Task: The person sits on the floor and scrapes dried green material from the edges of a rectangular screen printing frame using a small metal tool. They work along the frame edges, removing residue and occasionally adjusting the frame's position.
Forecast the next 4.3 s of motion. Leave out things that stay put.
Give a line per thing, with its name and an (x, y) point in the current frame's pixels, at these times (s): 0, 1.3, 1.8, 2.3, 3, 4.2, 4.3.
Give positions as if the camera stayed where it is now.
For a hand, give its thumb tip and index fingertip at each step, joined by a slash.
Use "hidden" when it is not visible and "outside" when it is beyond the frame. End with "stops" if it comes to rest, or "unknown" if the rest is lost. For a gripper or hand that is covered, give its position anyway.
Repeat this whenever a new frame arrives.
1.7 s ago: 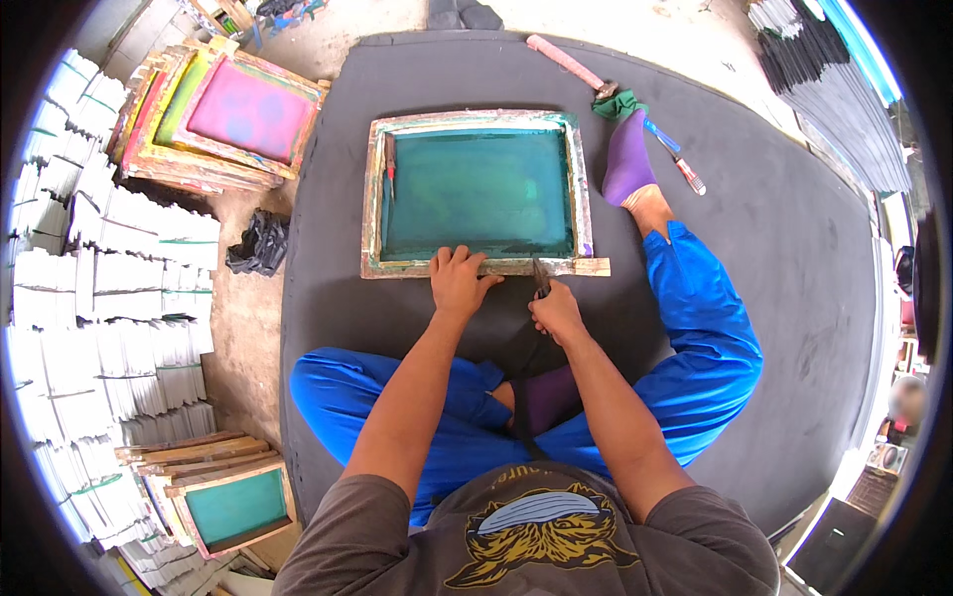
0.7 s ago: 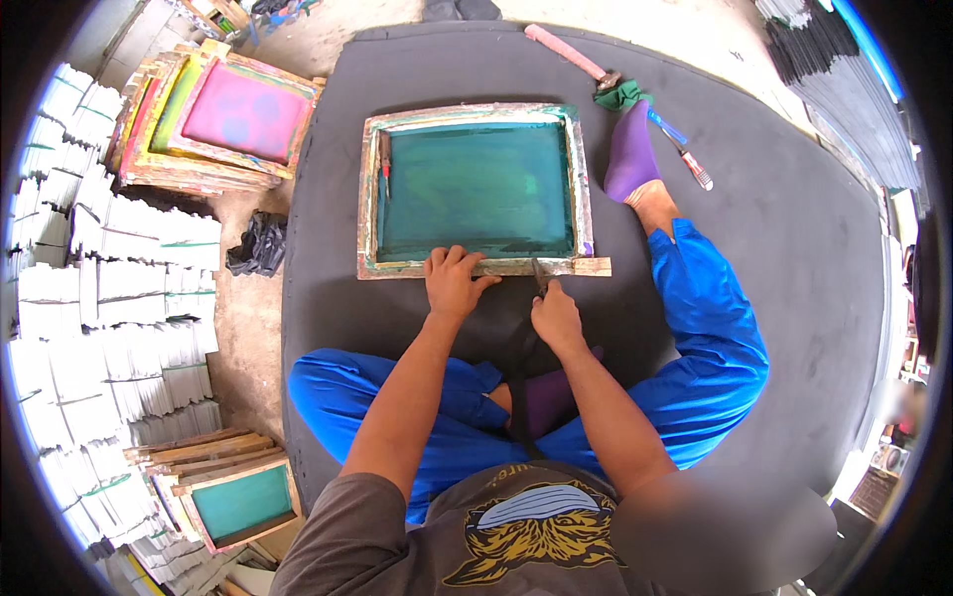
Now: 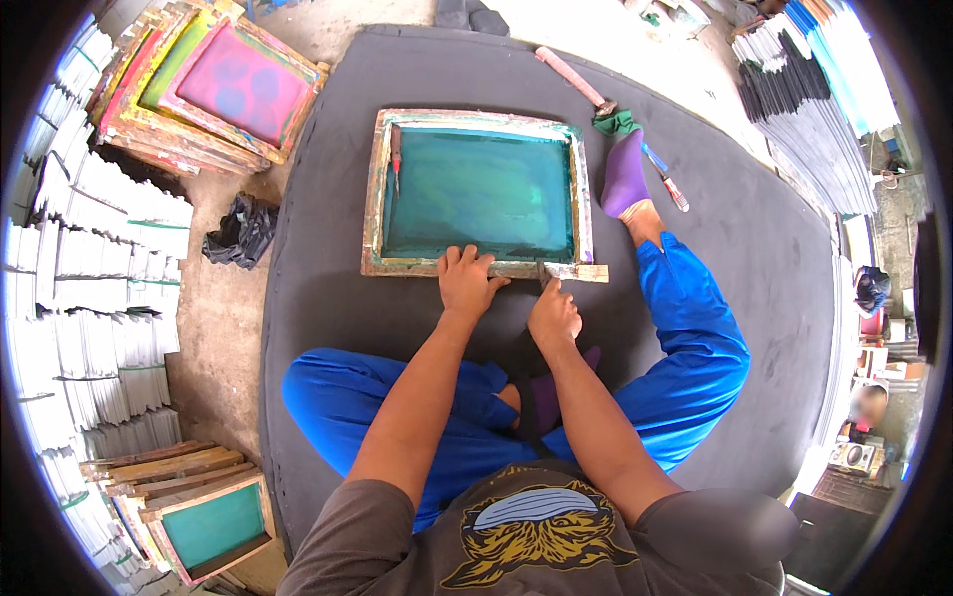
dark metal pliers: (545, 280) (516, 297) (429, 297) (489, 300) (535, 303) (528, 288) (529, 288)
left hand: (505, 281)/(490, 259) (488, 270)/(477, 256) (391, 257)/(387, 263) (350, 270)/(347, 281) (503, 283)/(499, 258) (507, 291)/(504, 260) (507, 291)/(504, 261)
right hand: (548, 300)/(556, 291) (503, 320)/(504, 312) (424, 310)/(418, 309) (479, 316)/(477, 310) (527, 305)/(527, 305) stops

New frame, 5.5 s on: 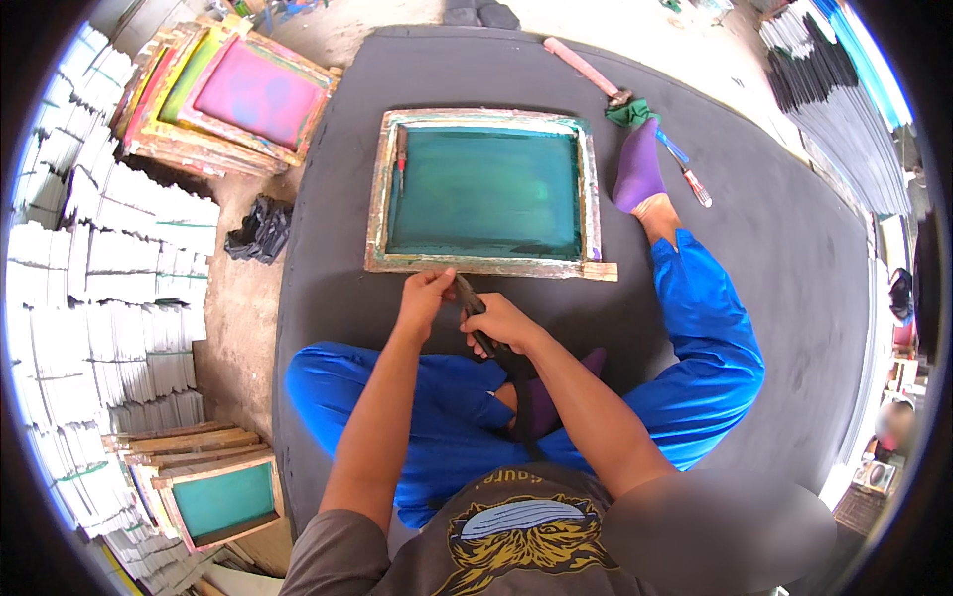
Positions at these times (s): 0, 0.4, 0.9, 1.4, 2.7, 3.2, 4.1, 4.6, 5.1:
dark metal pliers: (472, 304) (392, 306) (446, 302) (554, 294) (546, 284) (545, 284) (558, 278) (556, 281) (552, 286)
left hand: (450, 267)/(455, 280) (372, 269)/(383, 274) (347, 266)/(359, 269) (389, 263)/(394, 270) (404, 256)/(406, 266) (404, 258)/(405, 266) (407, 257)/(394, 255) stops
right hand: (462, 328)/(463, 323) (382, 309)/(388, 322) (437, 312)/(448, 322) (544, 297)/(547, 310) (548, 299)/(553, 302) (544, 303)/(542, 306) (564, 296)/(572, 291) (565, 296)/(566, 286) (553, 304)/(558, 293)

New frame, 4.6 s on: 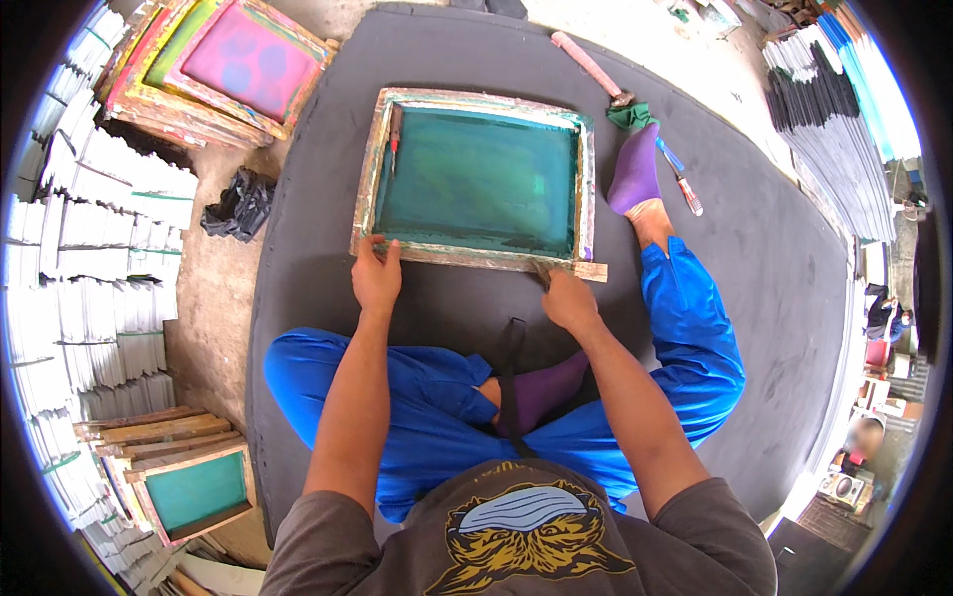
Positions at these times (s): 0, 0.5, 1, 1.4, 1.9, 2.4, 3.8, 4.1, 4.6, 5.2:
dark metal pliers: (543, 276) (539, 281) (482, 306) (403, 295) (456, 300) (539, 293) (520, 293) (488, 292) (533, 282) (533, 277)
left hand: (395, 241)/(380, 238) (391, 243)/(376, 241) (473, 277)/(473, 282) (369, 259)/(375, 268) (360, 261)/(355, 265) (513, 279)/(511, 260) (456, 260)/(442, 260) (332, 252)/(325, 258) (358, 243)/(347, 246) (359, 242)/(346, 246)
right hand: (552, 292)/(553, 282) (539, 299)/(545, 288) (484, 327)/(485, 314) (393, 305)/(400, 311) (445, 306)/(446, 309) (526, 295)/(522, 295) (506, 297)/(506, 303) (476, 296)/(478, 304) (520, 291)/(528, 303) (522, 284)/(528, 296)

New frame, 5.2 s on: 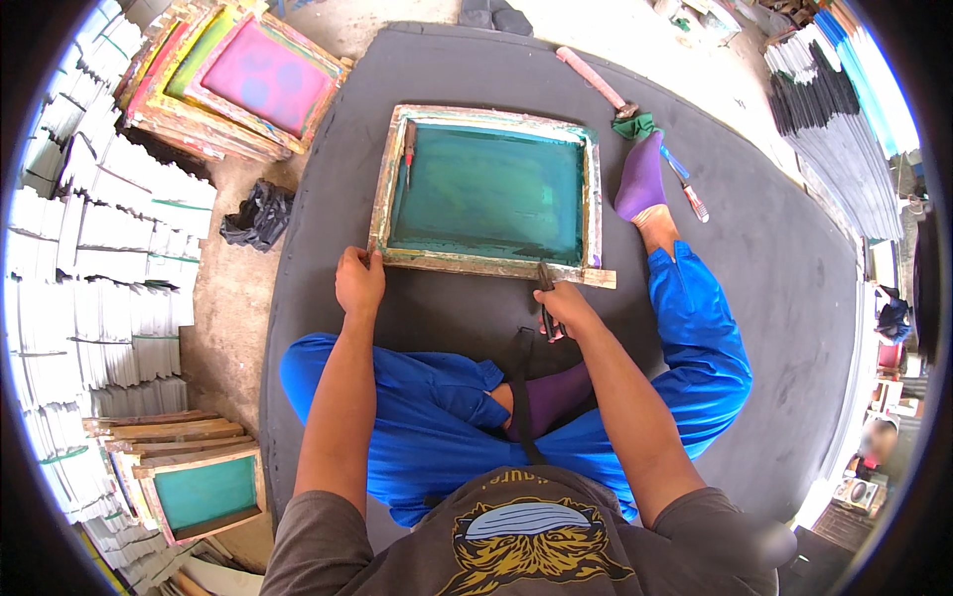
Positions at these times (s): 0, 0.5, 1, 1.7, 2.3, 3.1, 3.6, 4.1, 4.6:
dark metal pliers: (545, 286) (542, 288) (541, 287) (504, 314) (564, 298) (567, 290) (569, 288) (568, 288) (552, 292)
left hand: (376, 252)/(364, 256) (377, 248)/(365, 256) (379, 252)/(363, 256) (493, 282)/(491, 287) (404, 266)/(409, 274) (369, 255)/(372, 260) (372, 255)/(374, 258) stops
right hand: (535, 293)/(541, 305) (531, 296)/(538, 306) (533, 305)/(533, 306) (492, 329)/(490, 327) (551, 306)/(557, 309) (560, 302)/(569, 301) (561, 300)/(572, 303) (561, 303)/(569, 302) (551, 308)/(553, 305)

